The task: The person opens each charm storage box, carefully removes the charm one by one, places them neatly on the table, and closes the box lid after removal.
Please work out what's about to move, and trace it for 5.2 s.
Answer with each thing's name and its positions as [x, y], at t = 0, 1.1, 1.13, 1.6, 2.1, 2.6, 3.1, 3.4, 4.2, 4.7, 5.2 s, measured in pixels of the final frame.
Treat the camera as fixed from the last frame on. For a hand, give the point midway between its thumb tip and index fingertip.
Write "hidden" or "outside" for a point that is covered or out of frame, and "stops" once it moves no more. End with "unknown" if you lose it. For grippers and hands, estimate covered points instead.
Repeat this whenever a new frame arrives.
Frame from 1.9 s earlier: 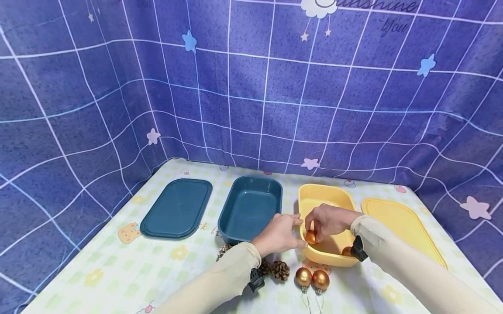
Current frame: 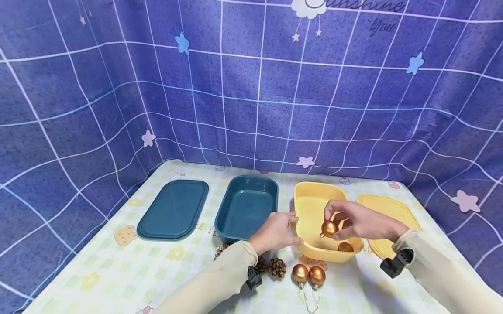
gold ball ornament: [329, 229] [336, 277] stops
gold ball ornament: [345, 249] [345, 249] [345, 249] [345, 249] [345, 249] [345, 249] [345, 249] [345, 249] [340, 242] [334, 229] [332, 224]
right hand: [324, 232] [329, 279] [328, 279] [322, 275] [323, 274] [333, 255] [332, 234] [335, 240] [332, 241] [327, 231] [325, 224]

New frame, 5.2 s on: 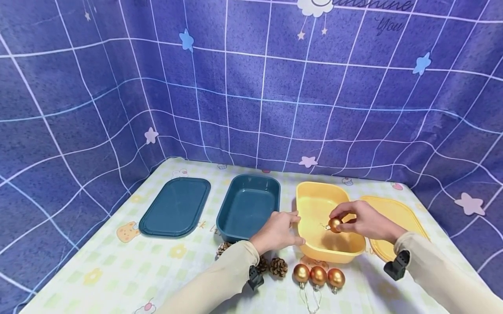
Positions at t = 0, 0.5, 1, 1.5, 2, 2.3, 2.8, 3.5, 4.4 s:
gold ball ornament: [335, 225] [342, 226] [353, 238] [364, 260] [358, 277] [354, 279] stops
left hand: [298, 230] [298, 230] [298, 230] [297, 230] [297, 230] [297, 230] [298, 231] [298, 231] [275, 215]
right hand: [328, 225] [336, 223] [350, 237] [362, 258] [355, 275] [352, 275] [351, 277] [351, 278] [360, 269]

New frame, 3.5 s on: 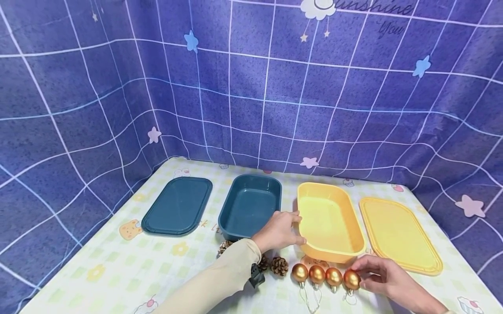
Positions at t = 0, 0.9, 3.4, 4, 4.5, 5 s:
teal box lid: [178, 206] [178, 206] [181, 207] [180, 208] [178, 197] [177, 180]
left hand: [299, 230] [277, 214] [156, 211] [153, 208] [139, 188] [131, 173]
right hand: [352, 277] [360, 269] unknown

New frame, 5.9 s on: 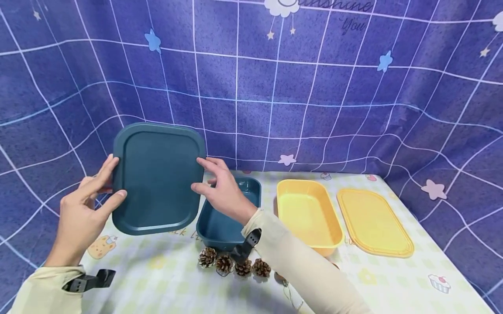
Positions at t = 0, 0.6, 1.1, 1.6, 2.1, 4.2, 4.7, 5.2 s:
teal box lid: [159, 179] [189, 191] [220, 200] [230, 207] stops
yellow box lid: [374, 221] [374, 221] [374, 221] [374, 221] [374, 221] [372, 220] [383, 218] [398, 192]
left hand: [115, 177] [160, 187] [198, 194] [212, 200] [212, 199] unknown
right hand: [189, 170] [211, 181] [234, 191] [245, 200] [246, 197] [386, 225] [410, 213] unknown

